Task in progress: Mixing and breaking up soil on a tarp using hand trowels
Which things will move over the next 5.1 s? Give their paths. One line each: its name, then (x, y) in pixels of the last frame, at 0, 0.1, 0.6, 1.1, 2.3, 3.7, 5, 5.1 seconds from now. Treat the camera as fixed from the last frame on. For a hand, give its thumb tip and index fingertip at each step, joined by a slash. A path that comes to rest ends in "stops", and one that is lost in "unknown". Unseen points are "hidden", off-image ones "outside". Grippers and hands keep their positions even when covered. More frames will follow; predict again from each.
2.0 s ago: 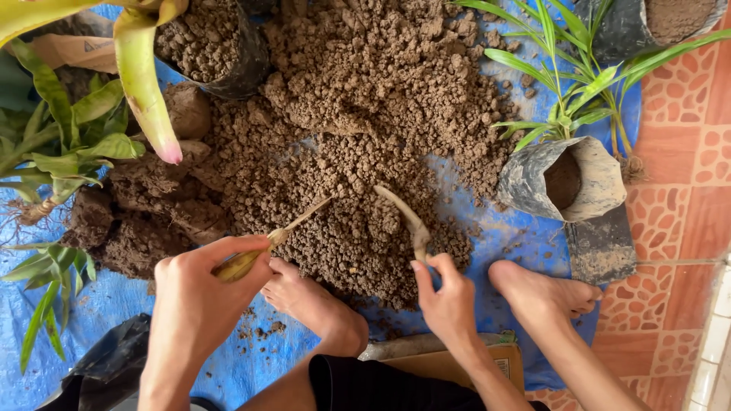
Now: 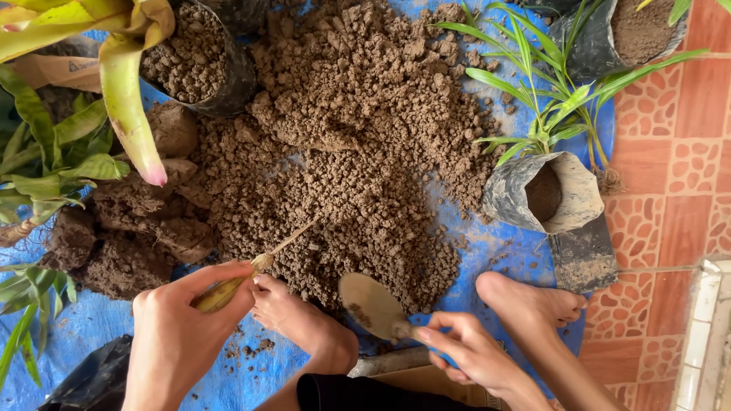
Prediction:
yellow-handled narrow trowel: (258, 265) (258, 263) (256, 259) (265, 263) (250, 253) (241, 254) (251, 247) (253, 258)
blue-handled oval-bladed trowel: (385, 316) (414, 326) (448, 319) (389, 231) (454, 218) (404, 227) (392, 238) (381, 244)
left hand: (242, 292)/(241, 270) (240, 292)/(239, 270) (241, 288)/(238, 266) (252, 291)/(251, 270) (239, 285)/(234, 262) (226, 283)/(222, 261) (237, 280)/(232, 257) (239, 285)/(234, 262)
right hand: (566, 306)/(567, 304) (540, 320)/(545, 322) (469, 348)/(473, 364) (390, 250)/(390, 258) (457, 254)/(461, 256) (410, 272)/(415, 263) (397, 262)/(395, 280) (385, 254)/(384, 272)

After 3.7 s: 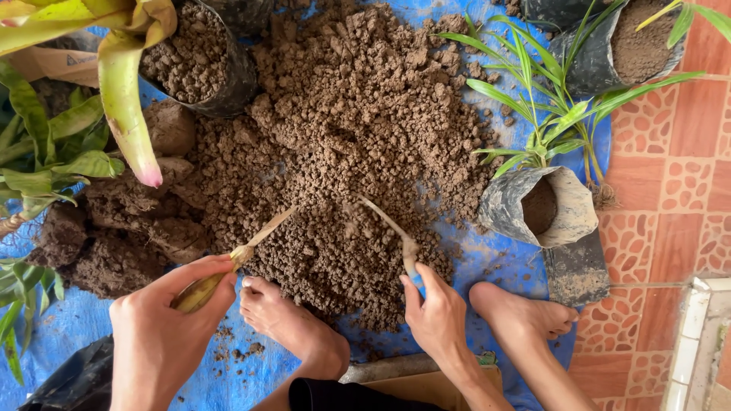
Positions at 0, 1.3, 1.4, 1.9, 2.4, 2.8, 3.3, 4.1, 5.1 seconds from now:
yellow-handled narrow trowel: (239, 257) (248, 251) (250, 261) (253, 253) (253, 249) (253, 257) (250, 254) (245, 246) (233, 248)
blue-handled oval-bladed trowel: (401, 235) (388, 245) (377, 251) (384, 229) (449, 252) (398, 269) (472, 266) (401, 252) (330, 275)
left hand: (222, 286)/(219, 264) (234, 283)/(230, 260) (235, 289)/(231, 265) (244, 283)/(240, 261) (244, 280)/(241, 258) (244, 290)/(238, 266) (239, 284)/(235, 261) (235, 281)/(231, 260) (223, 281)/(216, 260)
right hand: (405, 280)/(410, 271) (392, 269)/(389, 287) (381, 261)/(379, 279) (397, 274)/(408, 260) (434, 288)/(420, 290) (390, 289)/(391, 302) (439, 308)/(436, 310) (392, 296)/(388, 303) (348, 324)/(347, 326)

